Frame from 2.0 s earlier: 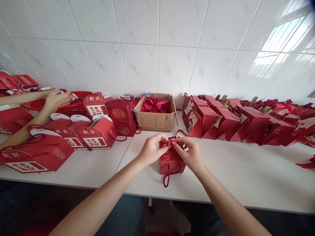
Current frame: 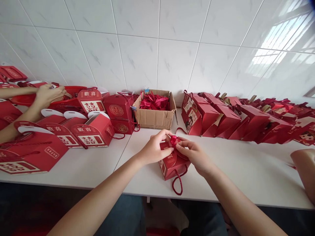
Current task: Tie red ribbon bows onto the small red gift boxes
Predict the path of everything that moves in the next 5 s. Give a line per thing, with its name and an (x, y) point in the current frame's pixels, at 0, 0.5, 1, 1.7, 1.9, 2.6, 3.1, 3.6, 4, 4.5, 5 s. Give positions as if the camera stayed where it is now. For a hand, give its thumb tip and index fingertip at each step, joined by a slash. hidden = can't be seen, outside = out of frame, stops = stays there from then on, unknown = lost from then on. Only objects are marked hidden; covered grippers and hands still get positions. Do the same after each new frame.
small red gift box with cord handles: (174, 164) (175, 163) (174, 162) (169, 159) (168, 154) (167, 151) stops
left hand: (172, 148)/(175, 138) (174, 147)/(176, 138) (173, 148)/(173, 148) (169, 144)/(171, 145) (169, 140)/(170, 140) (168, 137)/(167, 138) (166, 137)/(166, 137) (167, 138)/(166, 138) (166, 138)/(166, 138) (164, 139)/(167, 135) (164, 140)/(167, 137)

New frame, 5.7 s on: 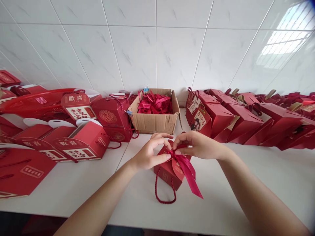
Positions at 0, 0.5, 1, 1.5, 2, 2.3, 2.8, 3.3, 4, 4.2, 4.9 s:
red satin ribbon bow: (173, 154) (174, 155) (174, 154) (174, 154) (176, 154) (176, 152) (178, 151) (179, 152) (180, 151) (180, 150) (180, 153)
left hand: (169, 157)/(170, 154) (172, 155)/(171, 156) (173, 151)/(170, 158) (173, 148)/(167, 155) (172, 151)/(165, 156) (174, 152)/(162, 154) (176, 149)/(161, 154) (176, 150)/(161, 155) (175, 150)/(161, 155) (176, 150)/(160, 156) (178, 151)/(163, 157)
right hand: (178, 152)/(173, 152) (178, 153)/(174, 154) (178, 152)/(172, 153) (180, 150)/(174, 154) (184, 151)/(175, 157) (182, 146)/(178, 148) (178, 142)/(176, 142) (178, 140)/(179, 138) (178, 137)/(182, 132) (190, 143)/(196, 145) (191, 161)/(207, 172)

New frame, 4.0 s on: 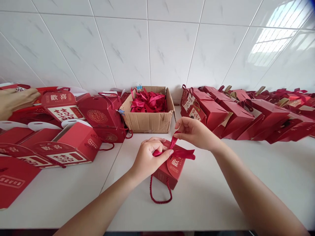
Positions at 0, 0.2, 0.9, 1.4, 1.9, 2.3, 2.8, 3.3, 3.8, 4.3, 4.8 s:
small red gift box with cord handles: (168, 167) (168, 168) (167, 170) (167, 167) (167, 167) (167, 172) (168, 173) (167, 175) stops
red satin ribbon bow: (174, 150) (174, 150) (175, 152) (173, 154) (171, 153) (171, 157) (171, 159) (170, 160) (168, 163) stops
left hand: (170, 150)/(155, 156) (170, 149)/(154, 157) (173, 151)/(157, 158) (171, 150)/(156, 158) (171, 149)/(154, 156) (172, 155)/(153, 156) (169, 147)/(164, 159) (159, 152)/(158, 158) (162, 159)/(162, 166) (159, 154)/(159, 160) (156, 153)/(155, 159)
right hand: (173, 136)/(176, 131) (185, 141)/(191, 144) (186, 161)/(202, 171) (171, 184)/(185, 200) (173, 193)/(188, 208) (178, 135)/(187, 148) (178, 144)/(187, 155) (173, 157)/(170, 151) (171, 163)/(170, 162) (172, 162)/(171, 162) (172, 164)/(171, 165)

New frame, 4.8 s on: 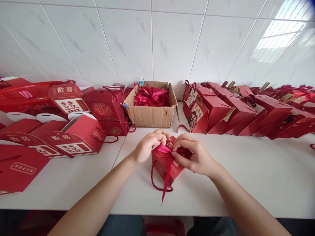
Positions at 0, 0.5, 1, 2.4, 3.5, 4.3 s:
red satin ribbon bow: (170, 153) (169, 153) (171, 151) (177, 151) (177, 153) (176, 150)
left hand: (160, 144)/(159, 150) (158, 141)/(158, 148) (158, 140)/(157, 148) (176, 144)/(174, 146) (176, 155)/(171, 158) (156, 124)/(170, 134)
right hand: (175, 155)/(174, 155) (176, 156)/(175, 157) (176, 151)/(174, 150) (186, 144)/(186, 146) (184, 140)/(188, 144) (168, 187)/(189, 155)

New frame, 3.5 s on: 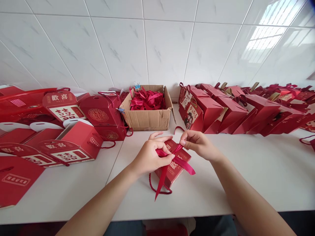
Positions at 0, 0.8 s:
left hand: (173, 157)/(168, 160) (152, 127)/(166, 137)
right hand: (180, 142)/(184, 146) (166, 190)/(186, 156)

